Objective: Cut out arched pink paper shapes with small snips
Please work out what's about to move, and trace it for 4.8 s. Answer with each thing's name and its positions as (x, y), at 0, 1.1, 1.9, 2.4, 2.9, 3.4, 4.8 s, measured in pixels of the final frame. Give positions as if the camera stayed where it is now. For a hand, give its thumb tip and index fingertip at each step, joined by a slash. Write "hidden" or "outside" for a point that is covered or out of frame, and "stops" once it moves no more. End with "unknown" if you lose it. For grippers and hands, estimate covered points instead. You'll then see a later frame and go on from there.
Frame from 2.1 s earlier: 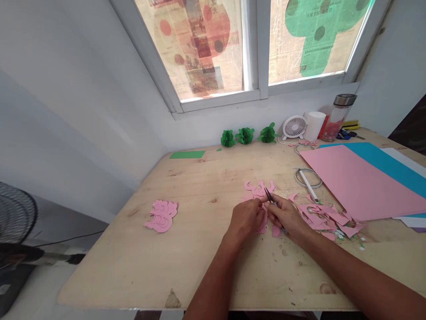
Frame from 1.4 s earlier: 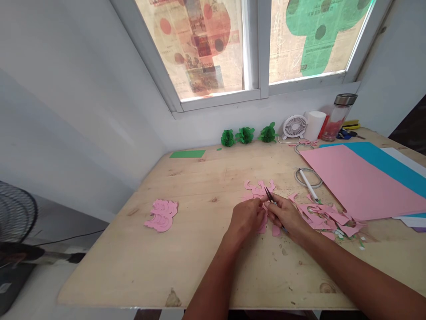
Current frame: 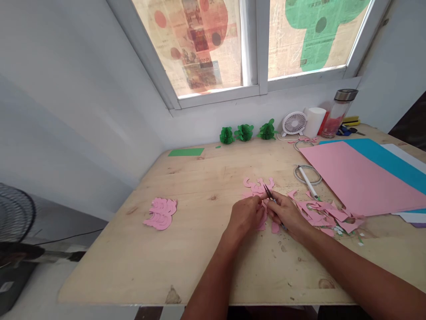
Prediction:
left hand: (261, 208)/(260, 208) (258, 207)/(260, 208) (257, 198)/(257, 204) (252, 188)/(247, 202) (239, 184)/(240, 197) stops
right hand: (263, 200)/(262, 201) (264, 200)/(263, 201) (263, 198)/(267, 205) (263, 201)/(266, 206) (264, 200)/(268, 206) (263, 200)/(267, 206) (262, 204)/(265, 211)

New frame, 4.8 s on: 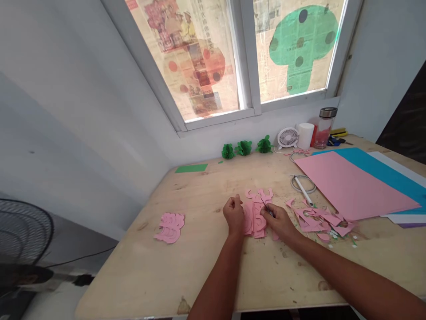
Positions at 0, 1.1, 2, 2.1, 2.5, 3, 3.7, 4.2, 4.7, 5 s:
small black thread snips: (268, 211) (272, 205) (272, 204) (271, 203) (273, 202) (274, 200) stops
folded pink paper strip: (248, 219) (248, 219) (251, 208) (248, 203) (247, 194) (264, 200) stops
left hand: (237, 195)/(240, 206) (239, 196)/(242, 201) (251, 208)/(251, 204) (249, 206)/(248, 205) (243, 198)/(245, 200) (263, 203)/(264, 204) stops
right hand: (261, 212)/(264, 218) (265, 206)/(267, 212) (264, 205)/(267, 211) (264, 205)/(266, 211) (265, 204)/(266, 210) (266, 200)/(267, 208) (267, 200)/(265, 199) stops

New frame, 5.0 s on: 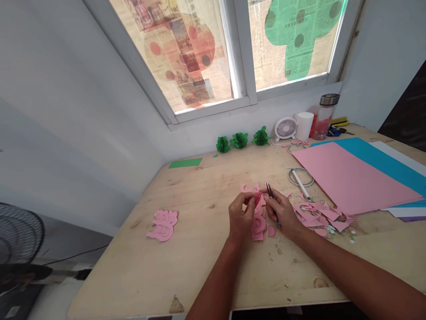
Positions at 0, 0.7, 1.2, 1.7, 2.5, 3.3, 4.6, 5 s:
small black thread snips: (272, 197) (272, 197) (270, 198) (270, 198) (281, 194) (278, 196) (273, 201) (274, 199)
folded pink paper strip: (258, 202) (257, 212) (255, 213) (255, 215) (261, 204) (259, 204) (248, 192) (249, 194)
folded pink paper strip: hidden hidden hidden hidden (241, 209) (244, 227) stops
left hand: (255, 199)/(258, 198) (254, 199)/(257, 198) (253, 198)/(254, 198) (253, 200)/(254, 200) (235, 195)/(235, 195) (253, 198)/(257, 203) (249, 195)/(250, 197) (248, 195)/(249, 197)
right hand: (264, 196)/(259, 192) (262, 197)/(264, 203) (260, 198)/(265, 206) (260, 198)/(265, 206) (270, 190)/(274, 198) (268, 190)/(274, 200) (262, 195)/(267, 202) (263, 194)/(267, 200)

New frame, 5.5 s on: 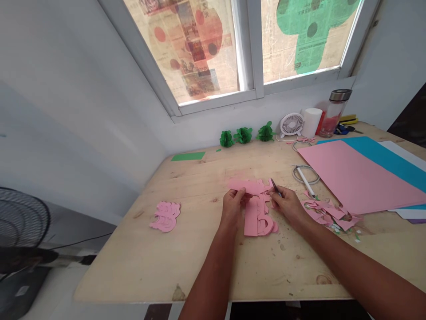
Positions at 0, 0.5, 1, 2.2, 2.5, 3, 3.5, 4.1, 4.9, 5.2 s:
small black thread snips: (278, 191) (276, 192) (277, 192) (270, 196) (267, 200) (263, 205) (268, 199) (263, 198) stops
folded pink paper strip: (247, 187) (245, 186) (255, 190) (241, 184) (239, 184) (240, 184) (243, 185) stops
left hand: (247, 188)/(247, 191) (246, 186)/(247, 188) (258, 193)/(258, 192) (242, 185)/(243, 189) (242, 186)/(242, 189) (243, 186)/(243, 190) (245, 186)/(246, 190) stops
right hand: (268, 192)/(269, 197) (267, 193)/(267, 197) (268, 195)/(269, 199) (267, 199)/(262, 200) (265, 203)/(263, 206) (264, 209)/(261, 207) (263, 201)/(263, 207) (259, 200)/(263, 210) stops

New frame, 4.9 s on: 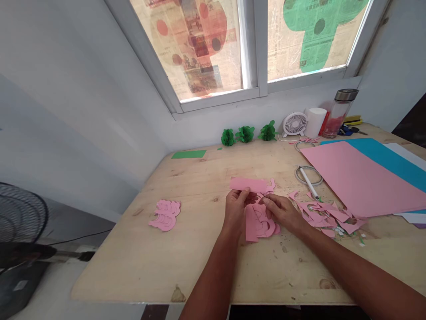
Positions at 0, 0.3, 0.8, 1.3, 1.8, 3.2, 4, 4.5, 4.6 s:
small black thread snips: (266, 198) (265, 198) (268, 197) (280, 201) (285, 196) (281, 199) stops
folded pink paper strip: (249, 185) (249, 184) (247, 189) (257, 193) (264, 199) (269, 205) (274, 210) stops
left hand: (249, 186)/(252, 191) (251, 188)/(251, 191) (252, 190)/(249, 184) (257, 196)/(259, 188) (261, 202)/(267, 194) (266, 194)/(264, 204) (271, 198)/(268, 206) stops
right hand: (263, 200)/(262, 211) (263, 199)/(264, 211) (264, 195)/(263, 208) (273, 188)/(268, 198) (273, 188)/(282, 202) (269, 193)/(278, 203) (267, 195)/(274, 202) stops

